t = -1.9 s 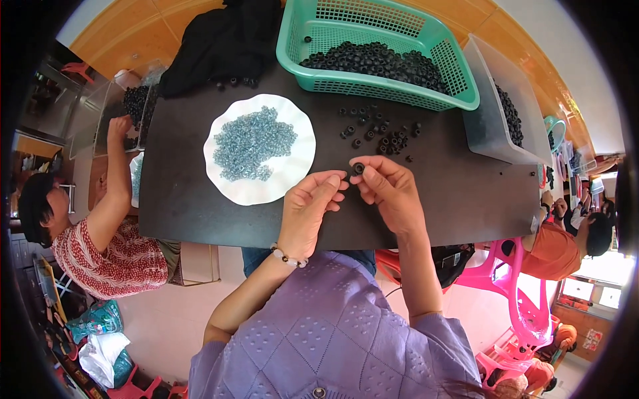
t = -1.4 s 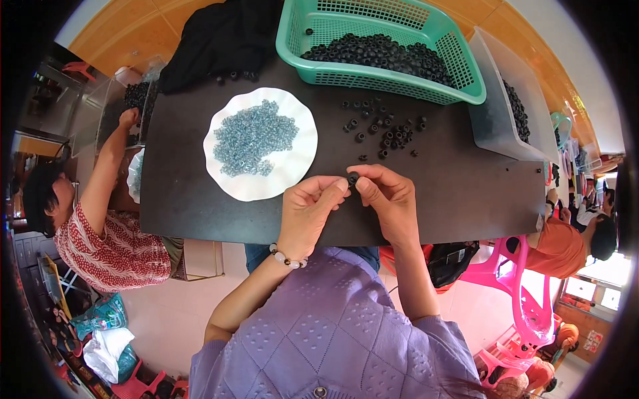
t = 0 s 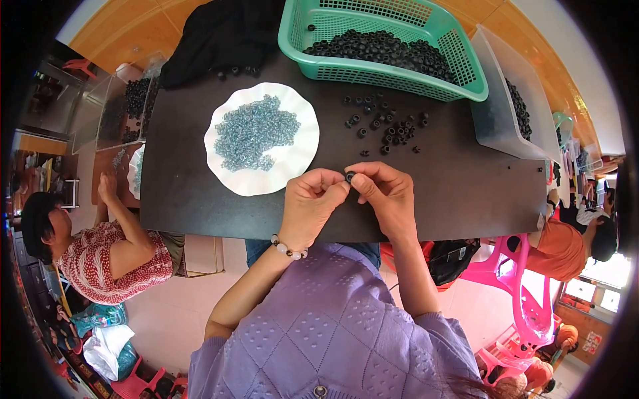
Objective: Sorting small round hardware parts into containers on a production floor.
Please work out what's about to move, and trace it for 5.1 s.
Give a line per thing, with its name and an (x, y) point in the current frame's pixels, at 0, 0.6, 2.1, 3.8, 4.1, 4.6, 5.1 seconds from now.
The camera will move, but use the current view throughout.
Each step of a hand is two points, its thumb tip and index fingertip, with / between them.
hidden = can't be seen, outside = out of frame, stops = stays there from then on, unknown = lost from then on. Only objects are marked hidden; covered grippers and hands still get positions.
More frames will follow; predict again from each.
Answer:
small black plug: (364, 153) (355, 157) (380, 171) stops
small black plug: hidden (343, 184) hidden (369, 194) (366, 194) (373, 188) hidden
left hand: (346, 185)/(347, 183) (338, 195)/(340, 184) (334, 193)/(345, 192) (354, 193)/(362, 192) (350, 190)/(358, 190) (347, 193)/(350, 195) (323, 189)/(331, 191)
right hand: (359, 173)/(352, 168) (360, 162)/(358, 149) (390, 177)/(392, 172) (376, 193)/(372, 189) (373, 192)/(371, 189) (379, 184)/(378, 183) (384, 166)/(389, 154)

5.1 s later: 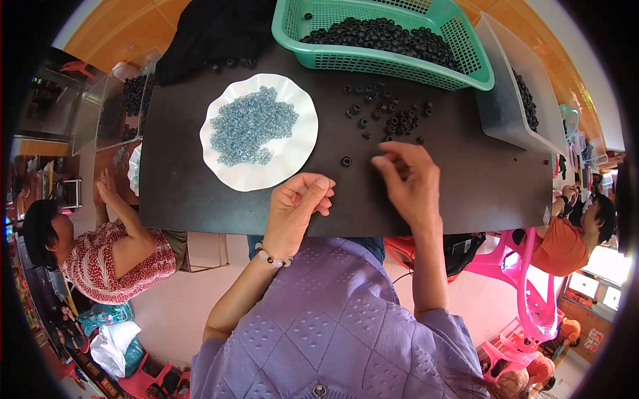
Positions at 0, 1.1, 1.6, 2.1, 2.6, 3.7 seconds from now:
black round cap: (345, 162) (346, 196) (347, 210) (320, 198) (283, 198) (273, 188)
left hand: (323, 182)/(332, 184) (333, 183)/(350, 184) (331, 203)/(346, 199) (308, 195)/(327, 194) (274, 197)/(291, 198) (265, 192)/(286, 185)
right hand: (387, 157)/(392, 146) (352, 210)/(362, 190) (357, 214)/(352, 200) (331, 205)/(322, 189) (301, 185)/(294, 171) (295, 168)/(293, 164)

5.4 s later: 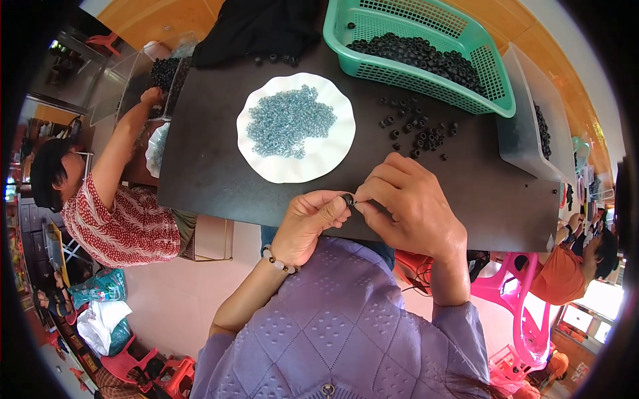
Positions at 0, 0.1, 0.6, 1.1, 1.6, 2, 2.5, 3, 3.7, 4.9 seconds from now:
black round cap: (347, 199) (349, 201) (353, 213) (358, 196) (355, 196) (355, 195) (367, 193) (370, 192) (369, 189) (369, 195)
small black plug: (443, 157) (443, 157) (443, 157) (443, 157) (446, 158) (449, 159) (413, 186) (397, 189) (388, 190) (393, 198)
translucent blue ring: (353, 201) (353, 204) (353, 213) (359, 196) (356, 196) (356, 195) (368, 193) (371, 193) (369, 189) (370, 195)
left hand: (337, 201)/(349, 196) (341, 204)/(351, 199) (342, 211)/(355, 211) (350, 192)/(362, 197) (345, 192)/(359, 196) (346, 191)/(359, 195) (358, 191)/(370, 194) (360, 190)/(374, 192) (357, 187)/(374, 187) (358, 194)/(373, 194)
right hand: (374, 204)/(373, 199) (373, 206)/(374, 200) (372, 216)/(377, 207) (458, 159)/(459, 156) (446, 159)/(453, 153) (453, 156)/(451, 151) (422, 183)/(415, 176) (404, 185)/(398, 179) (396, 190)/(392, 183) (396, 202)/(400, 191)

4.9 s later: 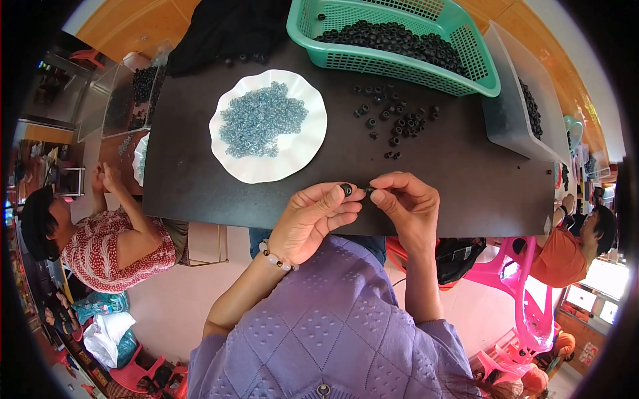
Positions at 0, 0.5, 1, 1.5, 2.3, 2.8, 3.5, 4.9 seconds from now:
black round cap: (345, 190) (348, 194) (348, 196) (348, 197) (352, 214) (352, 214) (346, 222) (351, 227)
small black plug: (369, 191) (359, 196) (356, 197) (355, 199) (361, 217) (361, 216) (352, 229) (356, 233)
left hand: (333, 189)/(350, 187) (333, 193)/(345, 194) (334, 194)/(345, 196) (334, 196)/(345, 196) (342, 214)/(353, 210) (344, 219)/(354, 211) (333, 216)/(345, 227) (343, 227)/(347, 234)
right hand: (374, 194)/(377, 183) (364, 203)/(367, 194) (363, 202)/(364, 193) (363, 204)/(364, 195) (366, 224)/(342, 202) (371, 223)/(341, 203) (351, 232)/(335, 209) (360, 238)/(337, 218)

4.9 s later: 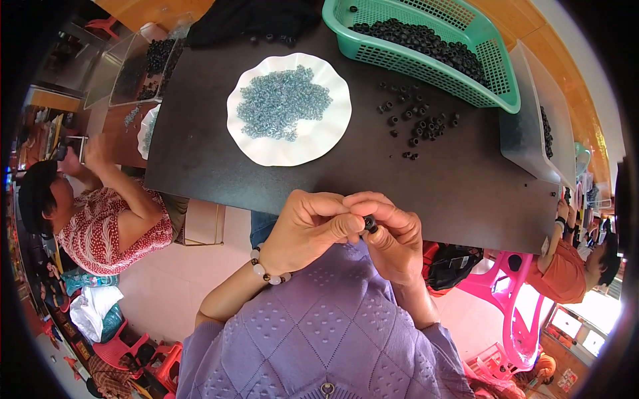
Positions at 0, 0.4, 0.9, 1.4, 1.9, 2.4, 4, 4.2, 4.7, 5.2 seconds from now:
black round cap: (368, 221) (366, 222) (394, 283) (381, 203) (383, 211) (385, 211) (391, 211) (390, 211) (394, 201) hidden
left hand: (361, 221)/(362, 229) (359, 223)/(364, 227) (383, 276)/(385, 267) (374, 200)/(379, 211) (377, 207)/(378, 217) (379, 207)/(381, 217) (380, 202)/(384, 222) (381, 200)/(380, 222) (381, 194)/(385, 214) (348, 177)/(359, 190)
right hand: (378, 234)/(356, 211) (370, 232)/(354, 212) (380, 281)/(369, 268) (392, 216)/(368, 185) (386, 220)/(373, 191) (384, 213)/(380, 194) (395, 239)/(385, 194) (407, 217)/(389, 197) (399, 206)/(397, 194) (554, 133)/(552, 133)

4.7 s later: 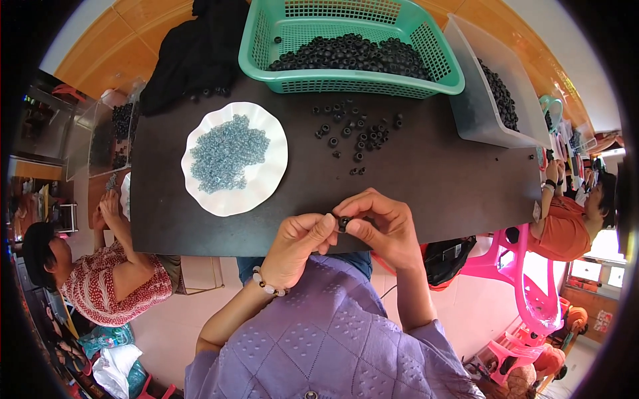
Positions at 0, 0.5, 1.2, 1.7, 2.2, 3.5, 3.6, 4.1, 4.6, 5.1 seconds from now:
black round cap: hidden hidden hidden hidden (352, 160) (304, 204) (308, 204) (307, 206) (310, 228) (295, 221)
left hand: (329, 219)/(340, 235) (299, 210)/(313, 218) (300, 203)/(312, 215) unknown
right hand: (349, 226)/(346, 214) (506, 99)/(505, 99) (444, 112)/(445, 103) (381, 150)/(379, 137) (360, 169)/(359, 155) (320, 220)/(319, 199) (326, 219)/(326, 194) (325, 218)/(322, 195) (315, 235)/(314, 218) (336, 191)/(331, 173)

